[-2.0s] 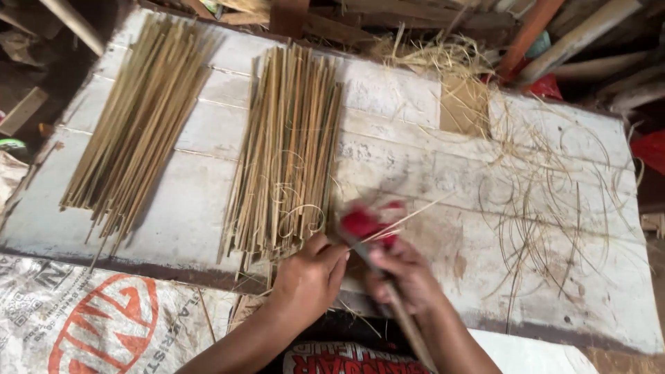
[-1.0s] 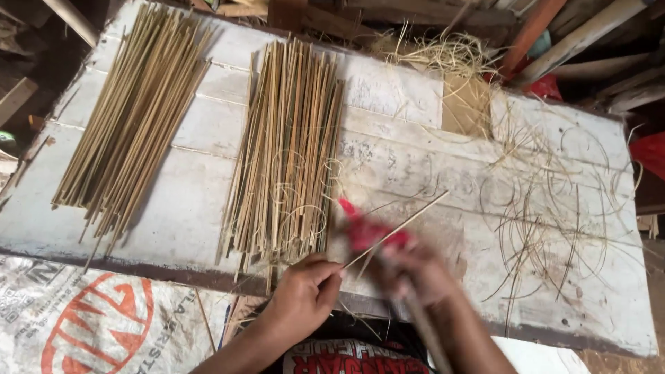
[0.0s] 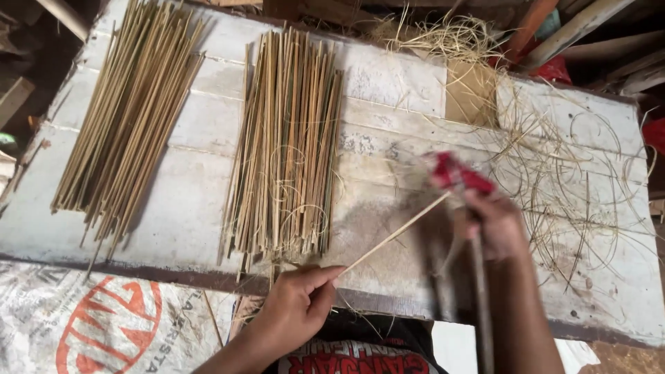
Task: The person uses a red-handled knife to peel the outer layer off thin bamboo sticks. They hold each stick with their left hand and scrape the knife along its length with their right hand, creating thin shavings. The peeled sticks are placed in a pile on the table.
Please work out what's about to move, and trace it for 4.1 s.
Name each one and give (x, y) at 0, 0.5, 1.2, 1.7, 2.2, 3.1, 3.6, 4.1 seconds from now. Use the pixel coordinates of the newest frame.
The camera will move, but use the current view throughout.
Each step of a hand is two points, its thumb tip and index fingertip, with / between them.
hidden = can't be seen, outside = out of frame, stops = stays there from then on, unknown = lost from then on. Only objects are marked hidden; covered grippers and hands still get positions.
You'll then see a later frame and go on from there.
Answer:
knife with long wooden handle: (477, 260) (466, 251) (425, 294) (417, 286) (385, 300) (400, 172) (336, 179) (417, 212)
thin bamboo stick: (374, 249) (369, 246) (350, 261) (348, 261) (349, 253) (245, 190) hidden hidden
left hand: (333, 288)/(346, 270) (332, 288)/(346, 267) (336, 276)/(343, 279) (337, 274)/(343, 268) (335, 259)/(345, 256) (211, 238)/(221, 242) (143, 154)/(139, 150) (59, 203)/(19, 202)
right hand: (463, 193)/(453, 175) (457, 194)/(441, 184) (399, 242)/(387, 223) (399, 245)/(383, 230) (359, 266)/(345, 253) (380, 105)/(374, 109) (293, 127)/(279, 115) (409, 178)/(392, 159)

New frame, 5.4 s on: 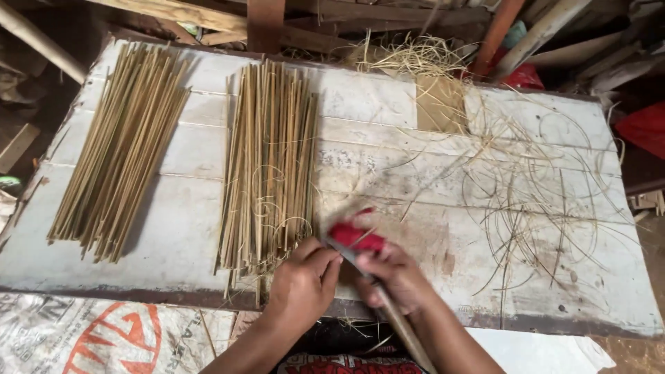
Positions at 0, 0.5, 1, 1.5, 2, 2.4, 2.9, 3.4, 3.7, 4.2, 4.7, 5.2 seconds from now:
knife with long wooden handle: (387, 301) (512, 266) (505, 256) (482, 267) (430, 288) (382, 306) (392, 294) (424, 293) (413, 299) (453, 276) (436, 275) (423, 276)
thin bamboo stick: (364, 237) (391, 230) (402, 242) (395, 233) (396, 227) (391, 226) (383, 230) (350, 261) (353, 267) (307, 147) (262, 211) (324, 252)
left hand: (336, 257)/(340, 259) (313, 275)/(320, 275) (324, 286)/(327, 286) (323, 288)/(329, 289) (326, 286)/(339, 283) (332, 284)/(343, 284) (318, 276)/(327, 267) (330, 273)/(334, 277) (345, 278)/(348, 286) (306, 141)/(324, 135) (280, 211)/(288, 204) (309, 275)/(311, 245)
right hand: (357, 263)/(341, 241) (523, 197)/(503, 181) (505, 198)/(490, 187) (464, 204)/(460, 195) (405, 240)/(389, 219) (357, 276)/(340, 267) (369, 257)/(351, 240) (403, 236)/(397, 227) (394, 253)/(383, 241) (453, 244)/(439, 221) (449, 211)/(406, 217) (410, 231)/(398, 226)

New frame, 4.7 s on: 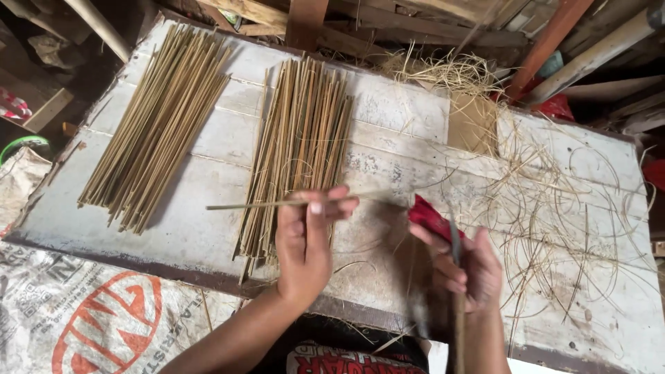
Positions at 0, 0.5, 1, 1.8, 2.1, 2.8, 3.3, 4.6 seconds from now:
knife with long wooden handle: (458, 291) (446, 290) (487, 267) (460, 290) (394, 309) (453, 280) (397, 311) (328, 177)
thin bamboo stick: (301, 203) (351, 252) (362, 258) (370, 256) (366, 258) (356, 268) (351, 269) (192, 121)
left hand: (319, 205)/(328, 199) (334, 272)/(338, 242) (327, 277)/(333, 275) (334, 282)/(337, 291) (336, 278)/(346, 282) (320, 294)/(334, 283) (342, 279)/(346, 279) (205, 128)/(209, 131)
right hand: (479, 228)/(434, 229) (438, 242)/(426, 236) (488, 219)/(476, 189) (440, 224)/(441, 213) (371, 273)/(360, 261) (445, 236)/(433, 232) (375, 273)/(371, 254) (289, 118)/(285, 109)

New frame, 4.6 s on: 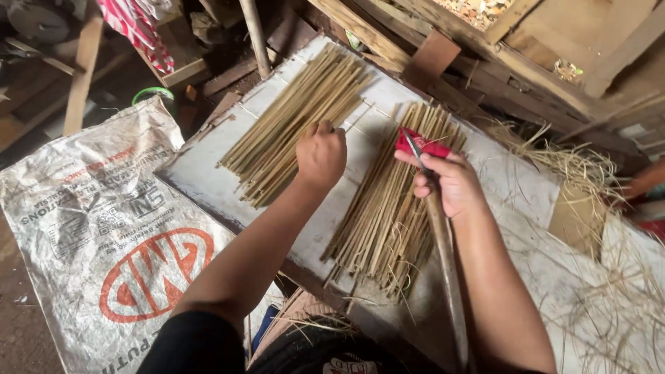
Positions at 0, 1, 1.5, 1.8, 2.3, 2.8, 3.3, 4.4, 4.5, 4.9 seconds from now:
knife with long wooden handle: (439, 223) (490, 348) (517, 364) outside outside outside outside outside outside outside
thin bamboo stick: hidden hidden (453, 168) (455, 267) (470, 307) (511, 316) (513, 331) (515, 311) (507, 320) (514, 307)
left hand: (335, 139)/(336, 143) (362, 175)/(358, 169) (411, 197)/(424, 190) (478, 264)/(508, 264) (442, 312)/(448, 314) (420, 323)/(428, 322) (427, 332)/(430, 333) (428, 323)/(428, 327) (419, 324)/(415, 331) (427, 319)/(433, 320)
right hand: (422, 159)/(422, 151) (492, 310)/(482, 292) (520, 336)/(509, 305) (595, 363)/(549, 304) (459, 327)/(452, 322) (559, 346)/(566, 331) (615, 339)/(605, 301) (471, 329)/(459, 314) (545, 339)/(552, 331) (462, 331)/(449, 310)

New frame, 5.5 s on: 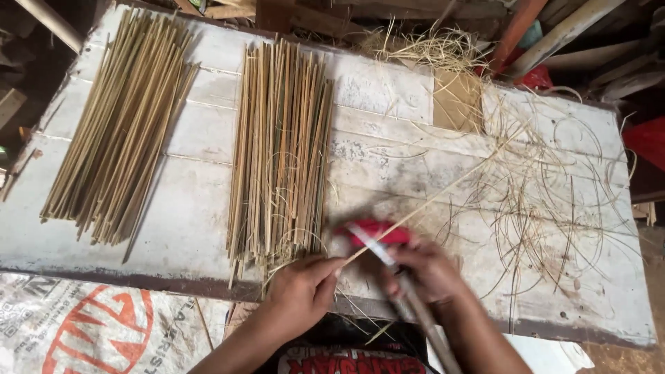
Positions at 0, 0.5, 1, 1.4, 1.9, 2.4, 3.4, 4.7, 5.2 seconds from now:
knife with long wooden handle: (408, 293) (389, 303) (383, 308) (504, 249) (472, 258) (459, 268) (421, 281) (459, 278) (454, 279)
thin bamboo stick: (407, 216) (399, 222) (395, 224) (388, 222) (403, 231) (394, 231) (353, 260) (357, 267) (236, 148)
left hand: (331, 271)/(346, 261) (335, 277)/(355, 263) (337, 277)/(347, 286) (311, 287)/(321, 289) (327, 278)/(333, 272) (312, 268)/(319, 265) (340, 272)/(341, 278) (344, 281)/(347, 287) (263, 170)/(281, 176)
right hand: (389, 255)/(369, 242) (365, 267)/(350, 256) (357, 279)/(344, 270) (505, 203)/(515, 194) (466, 208)/(454, 201) (447, 216)/(444, 213) (407, 236)/(392, 216) (448, 224)/(438, 197) (453, 253)/(439, 218)

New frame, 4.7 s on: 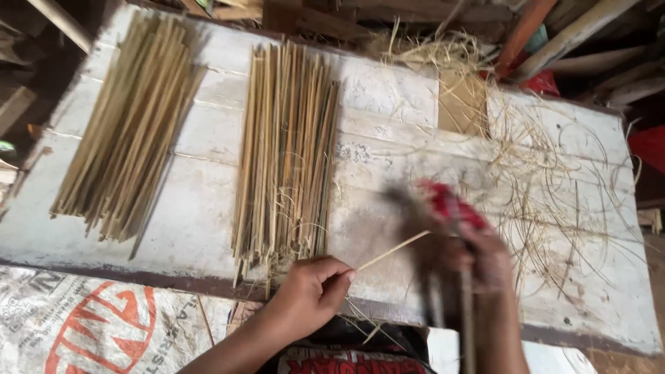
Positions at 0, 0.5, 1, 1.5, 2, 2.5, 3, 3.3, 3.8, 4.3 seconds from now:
knife with long wooden handle: (464, 278) (459, 279) (446, 272) (451, 278) (433, 289) (424, 297) (424, 299) (450, 293) (410, 309) (389, 303)
thin bamboo stick: (364, 266) (247, 147) (347, 238) (376, 251) (376, 246) (378, 244) (377, 244) (377, 242) (375, 245) (364, 252)
left hand: (351, 280)/(354, 285) (273, 169)/(291, 176) (291, 246)/(314, 244) (339, 269)/(343, 269) (337, 267)/(339, 271) (339, 261)/(339, 274) (339, 270)/(344, 272) (337, 272)/(339, 280) (341, 275)/(341, 288) (342, 278)/(355, 266)
right hand: (454, 225)/(444, 198) (459, 253)/(445, 219) (443, 227)/(431, 213) (445, 229)/(416, 218) (413, 233)/(406, 221) (392, 245)/(384, 217) (400, 244)/(387, 231) (426, 234)/(427, 231) (374, 260)/(381, 283) (364, 271)/(350, 257)

